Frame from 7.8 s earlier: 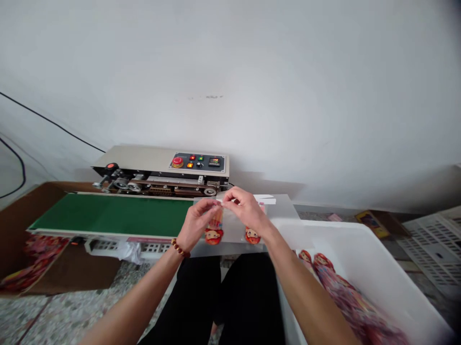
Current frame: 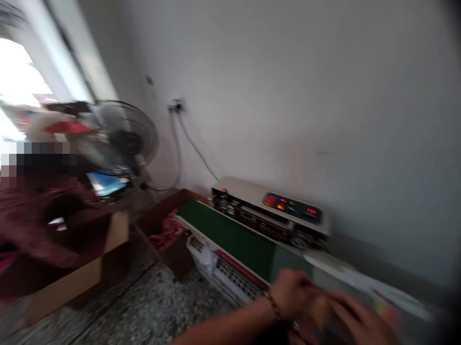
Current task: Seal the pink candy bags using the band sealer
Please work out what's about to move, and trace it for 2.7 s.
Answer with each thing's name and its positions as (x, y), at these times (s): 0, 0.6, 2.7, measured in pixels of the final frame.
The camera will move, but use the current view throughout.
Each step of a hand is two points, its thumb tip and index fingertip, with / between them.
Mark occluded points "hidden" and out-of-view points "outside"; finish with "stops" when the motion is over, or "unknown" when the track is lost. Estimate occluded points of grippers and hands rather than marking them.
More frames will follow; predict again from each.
pink candy bag with cartoon face: (316, 316) (321, 285) hidden
left hand: (316, 291)/(315, 290) (318, 282)/(321, 268) outside/(314, 334)
right hand: (321, 284)/(321, 292) (345, 266)/(340, 262) unknown

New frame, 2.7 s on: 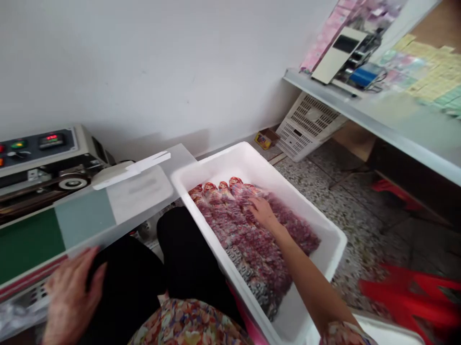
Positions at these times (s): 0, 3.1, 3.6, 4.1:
left hand: (103, 267)/(95, 248) (91, 272)/(98, 254) (97, 270)/(102, 255) (98, 268)/(102, 254)

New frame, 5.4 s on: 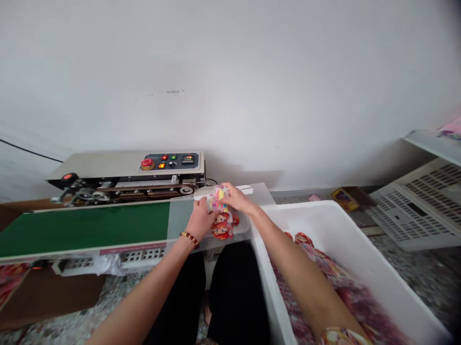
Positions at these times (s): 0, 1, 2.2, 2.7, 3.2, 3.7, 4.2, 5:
pink candy bag with yellow sticks: (222, 212) (202, 211) (199, 211) (190, 213) (131, 217) (131, 217) (131, 217) hidden
pink candy bag with pink sticks: hidden hidden (205, 208) (202, 212) (197, 215) (173, 214) (106, 218) hidden
pink candy bag with pink and yellow sticks: hidden hidden hidden hidden hidden (220, 219) (211, 215) hidden
left hand: (218, 210)/(209, 199) (202, 214)/(206, 203) (199, 211)/(204, 201) (189, 212)/(194, 201) (197, 214)/(202, 202) (172, 212)/(176, 202) (209, 216)/(210, 205) (190, 213)/(194, 203)
right hand: (219, 201)/(219, 185) (209, 206)/(202, 201) (217, 208)/(211, 204) (208, 210)/(206, 203) (208, 204)/(202, 199) (215, 208)/(213, 207) (218, 208)/(213, 204) (207, 212)/(204, 206)

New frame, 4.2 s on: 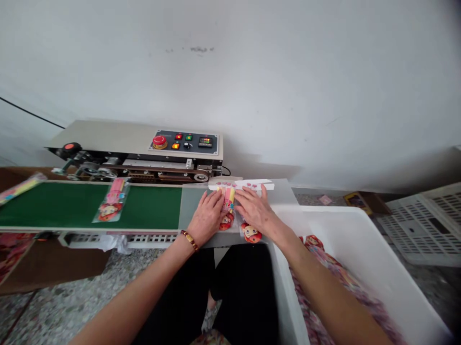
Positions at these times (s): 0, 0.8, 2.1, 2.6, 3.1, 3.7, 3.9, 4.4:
pink candy bag with orange sticks: hidden (205, 203) (36, 198) hidden hidden hidden hidden hidden
pink candy bag with pink and yellow sticks: hidden (217, 208) (132, 201) (132, 201) hidden hidden hidden hidden
pink candy bag with orange sticks: hidden hidden (227, 208) (216, 203) (223, 213) (223, 215) (226, 220) (207, 207)
pink candy bag with yellow striped sticks: hidden hidden hidden (239, 201) (242, 205) (247, 211) stops
left hand: (226, 209)/(227, 197) (205, 203)/(208, 193) (220, 208)/(223, 196) (216, 206)/(220, 194) (212, 199)/(211, 194) (209, 201)/(208, 202) (211, 195)/(209, 188) (212, 188)/(212, 189)
right hand: (237, 203)/(230, 197) (224, 205)/(219, 198) (231, 199)/(226, 190) (242, 204)/(235, 195) (228, 203)/(222, 196) (228, 196)/(228, 202) (228, 187)/(229, 196) (218, 186)/(218, 191)

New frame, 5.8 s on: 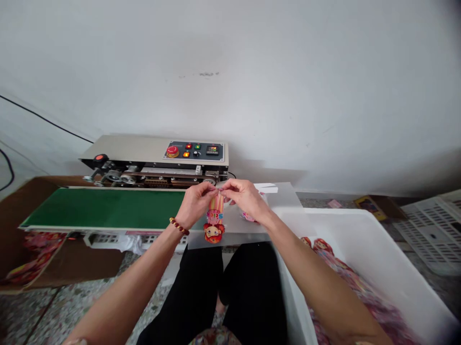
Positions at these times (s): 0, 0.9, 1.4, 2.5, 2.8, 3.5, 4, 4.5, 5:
pink candy bag with orange sticks: (214, 218) (223, 210) (217, 206) (97, 201) (97, 201) hidden hidden hidden hidden
pink candy bag with yellow striped sticks: (249, 213) (249, 213) (249, 206) (237, 207) (235, 202) (245, 208) (223, 206) (217, 224) (219, 208)
left hand: (220, 192)/(216, 196) (213, 195)/(214, 186) (218, 207)/(220, 197) (234, 213)/(233, 196) (217, 201)/(217, 190) (245, 212)/(242, 212) (222, 206)/(220, 208) (217, 197)/(217, 201) (213, 191)/(214, 186)
right hand: (221, 192)/(222, 195) (231, 188)/(227, 186) (253, 197)/(250, 196) (232, 188)/(231, 189) (241, 188)/(244, 189) (245, 186)/(248, 188) (227, 187)/(228, 187) (223, 194)/(225, 198) (225, 186)/(224, 189)

